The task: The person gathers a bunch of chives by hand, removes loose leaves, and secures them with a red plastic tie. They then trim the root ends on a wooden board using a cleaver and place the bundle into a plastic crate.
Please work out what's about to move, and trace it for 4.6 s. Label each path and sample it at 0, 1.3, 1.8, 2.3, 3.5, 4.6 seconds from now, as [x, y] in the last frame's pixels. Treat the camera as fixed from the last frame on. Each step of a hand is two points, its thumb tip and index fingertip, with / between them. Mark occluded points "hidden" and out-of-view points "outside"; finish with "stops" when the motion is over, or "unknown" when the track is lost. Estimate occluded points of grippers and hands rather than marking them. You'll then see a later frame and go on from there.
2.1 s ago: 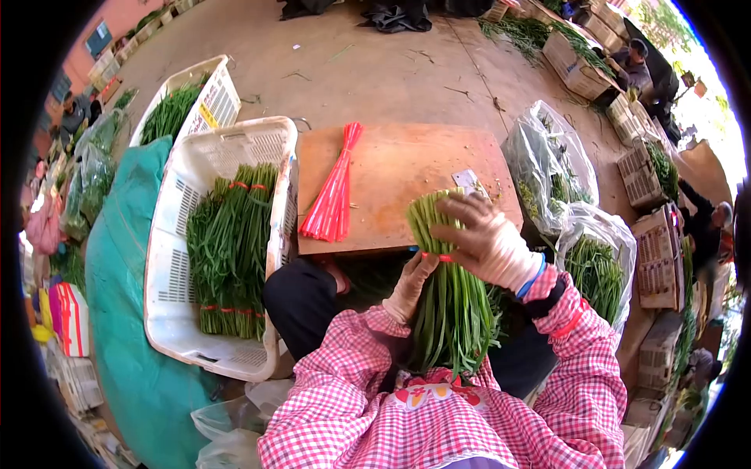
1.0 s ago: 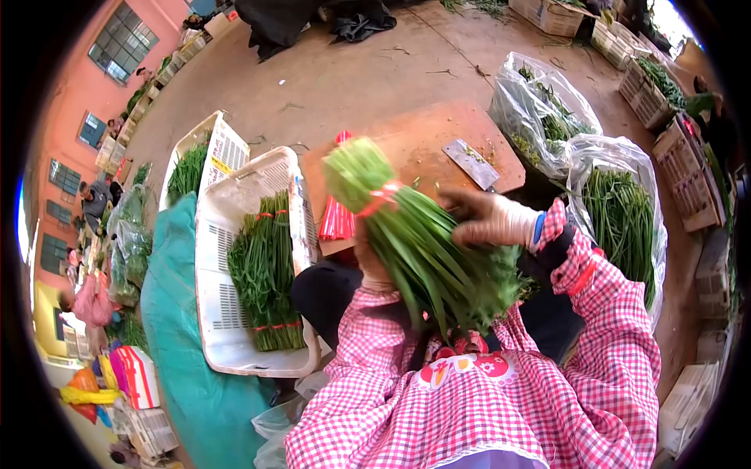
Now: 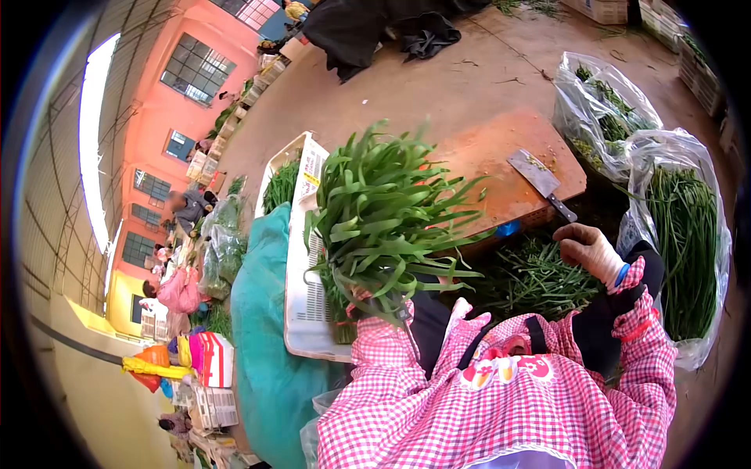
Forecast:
chive bundle tied with a red band: [375, 223] [328, 252] [346, 254] [333, 261] [330, 255] [330, 255]
left hand: [337, 268]/[348, 247] [313, 229]/[315, 229] [330, 230]/[333, 236] [344, 245]/[326, 243] [334, 277]/[343, 292] [333, 210]/[347, 203]
right hand: [563, 244]/[557, 241] [475, 269]/[476, 271] [457, 272]/[460, 277] [448, 266]/[450, 269] [484, 282]/[491, 285] [391, 240]/[393, 241]

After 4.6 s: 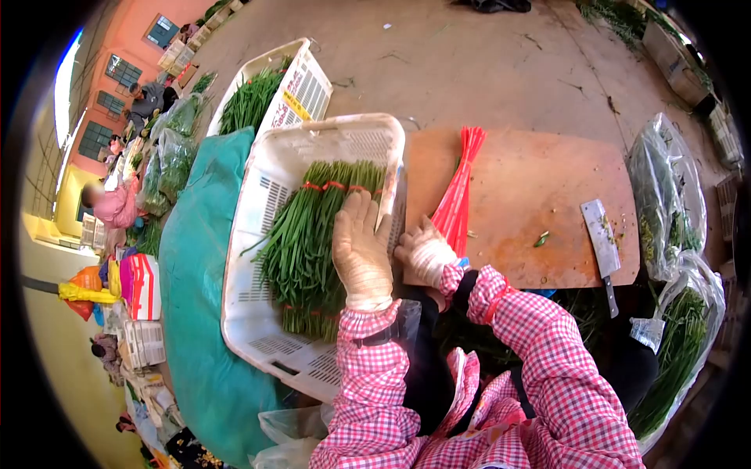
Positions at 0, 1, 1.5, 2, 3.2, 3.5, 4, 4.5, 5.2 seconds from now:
single red plastic tie: hidden hidden hidden [467, 234] [447, 216] [440, 209] [454, 214] [497, 210] [536, 237]
cleaver with a black handle: [602, 246] [602, 246] [602, 246] [602, 246] [604, 246] [533, 259] [662, 246] [608, 202] [626, 220]
left hand: [336, 215]/[358, 194] [431, 207]/[432, 209] [461, 225]/[464, 232] [473, 217]/[478, 225] [382, 230]/[390, 225] [379, 221]/[388, 216] [398, 218]/[407, 218] [442, 207]/[451, 209] [526, 236]/[522, 248]
right hand: [402, 257]/[402, 253] [482, 235]/[478, 242] [482, 250]/[484, 236] [466, 264]/[463, 256] [610, 294]/[620, 271] [550, 310]/[550, 289] [655, 274]/[657, 265] [617, 230]/[617, 222] [571, 245]/[570, 234]

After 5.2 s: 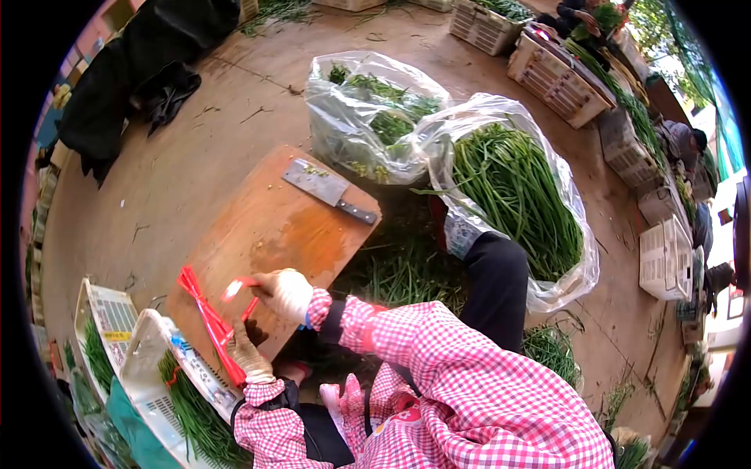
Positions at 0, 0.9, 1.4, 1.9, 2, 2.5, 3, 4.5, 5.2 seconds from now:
single red plastic tie: [252, 301] [266, 267] [294, 263] [288, 267] stops
untied bunch of chives: hidden hidden hidden [525, 163] [519, 171] [508, 201] [490, 197] [499, 205] [508, 211]
left hand: [234, 318]/[248, 321] [233, 288]/[246, 297] [291, 265]/[305, 282] [493, 170]/[483, 179] [505, 181]/[493, 187] [477, 184]/[479, 186] [485, 181]/[487, 186] [482, 184]/[477, 178] [498, 194]/[485, 179]
right hand: [257, 292]/[253, 283] [528, 187]/[542, 158] [537, 172]/[552, 155] [533, 185]/[543, 156] [528, 194]/[538, 163] [519, 226]/[517, 199] [486, 207]/[488, 185] [486, 180]/[490, 177] [560, 168]/[555, 166]

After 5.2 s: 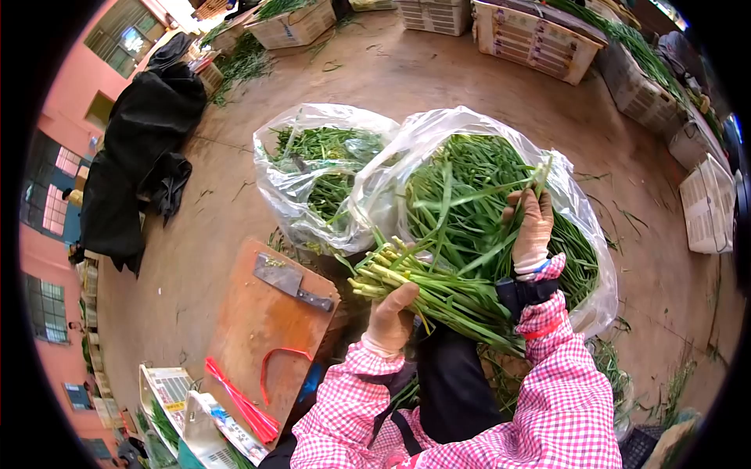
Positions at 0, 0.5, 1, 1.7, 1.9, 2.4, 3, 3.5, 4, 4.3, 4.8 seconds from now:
untied bunch of chives: [440, 295] [457, 295] [400, 269] [286, 315] [280, 344] [306, 438] [239, 391] [160, 290] [179, 294] [159, 380] outside
left hand: [412, 287]/[411, 254] [448, 292]/[432, 244] [283, 247]/[302, 216] [213, 390]/[213, 361] [197, 404]/[195, 378] outside/[272, 449] [239, 455]/[201, 401] [190, 325]/[179, 304] [199, 320]/[194, 301] [151, 385]/[150, 357] [173, 463]/[183, 459]
right hand: [532, 188]/[526, 185] [460, 269]/[442, 273] [501, 274]/[497, 266] [484, 403]/[473, 385] [363, 468]/[339, 425] [340, 390]/[302, 386] [242, 409]/[233, 389] [181, 340]/[165, 317] [189, 331]/[181, 313] [170, 393]/[170, 384] [312, 443]/[313, 435]

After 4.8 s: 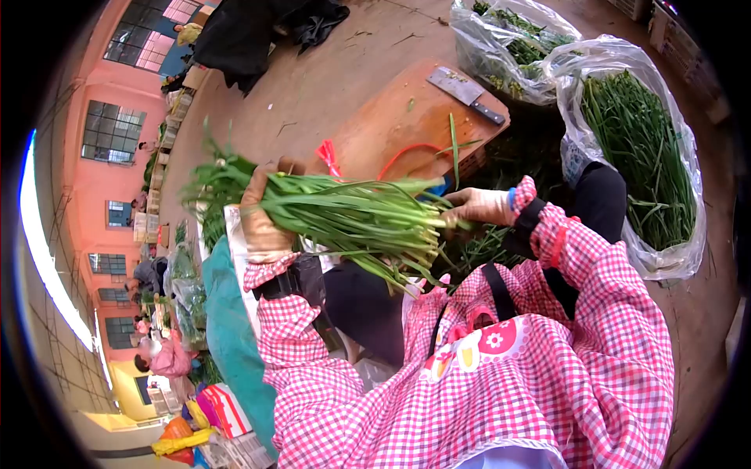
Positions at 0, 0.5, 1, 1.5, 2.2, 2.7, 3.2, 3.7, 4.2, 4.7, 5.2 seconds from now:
untied bunch of chives: [329, 211] [307, 240] [328, 231] [327, 222] [336, 204] [321, 210] [335, 209] [336, 216] [335, 224] [327, 233] [326, 233]
left hand: [255, 171]/[273, 170] [231, 264]/[242, 250] [258, 265]/[266, 247] [259, 269]/[263, 250] [258, 245]/[266, 227] [258, 252]/[258, 236] [250, 229]/[260, 220] [263, 250]/[267, 241] [266, 247]/[272, 234] [255, 261]/[263, 249] [242, 249]/[257, 233]
right hand: [441, 219]/[436, 220] [523, 236]/[525, 222] [387, 253]/[381, 252] [479, 261]/[480, 260] [387, 230]/[369, 229] [506, 270]/[506, 250] [416, 191]/[410, 183] [479, 173]/[477, 173] [397, 212]/[400, 188] [493, 241]/[491, 233] [413, 218]/[401, 215]

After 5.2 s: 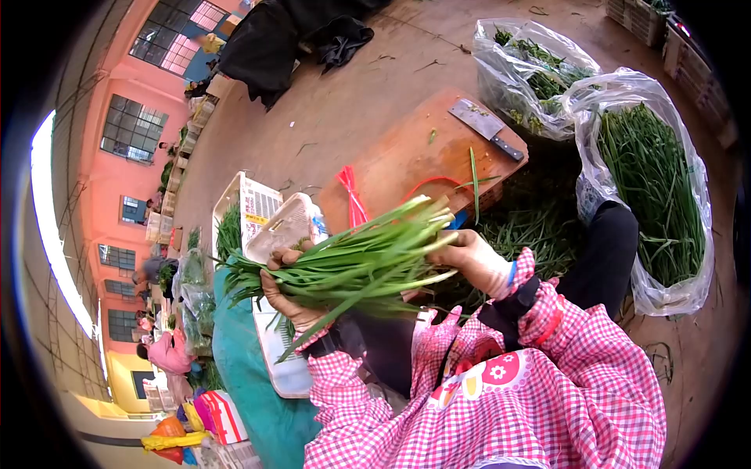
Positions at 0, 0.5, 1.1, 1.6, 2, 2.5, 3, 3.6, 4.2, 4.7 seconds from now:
untied bunch of chives: [346, 264] [337, 274] [346, 287] [336, 298] [337, 309] [338, 320] [340, 329] [342, 333] [340, 332] [342, 284]
left hand: [262, 272]/[278, 258] [251, 279]/[264, 270] [265, 285]/[274, 287] [253, 300]/[262, 303] [253, 316]/[267, 323] [273, 336]/[288, 339] [275, 365]/[276, 357] [259, 344]/[261, 346] [251, 334]/[259, 341] [250, 289]/[254, 284]
right hand: [431, 256]/[419, 251] [490, 267]/[481, 244] [440, 296]/[428, 285] [460, 291]/[450, 266] [454, 272]/[453, 265] [421, 298]/[418, 288] [463, 275]/[468, 269] [432, 292]/[418, 277] [512, 253]/[492, 236] [474, 296]/[473, 298]

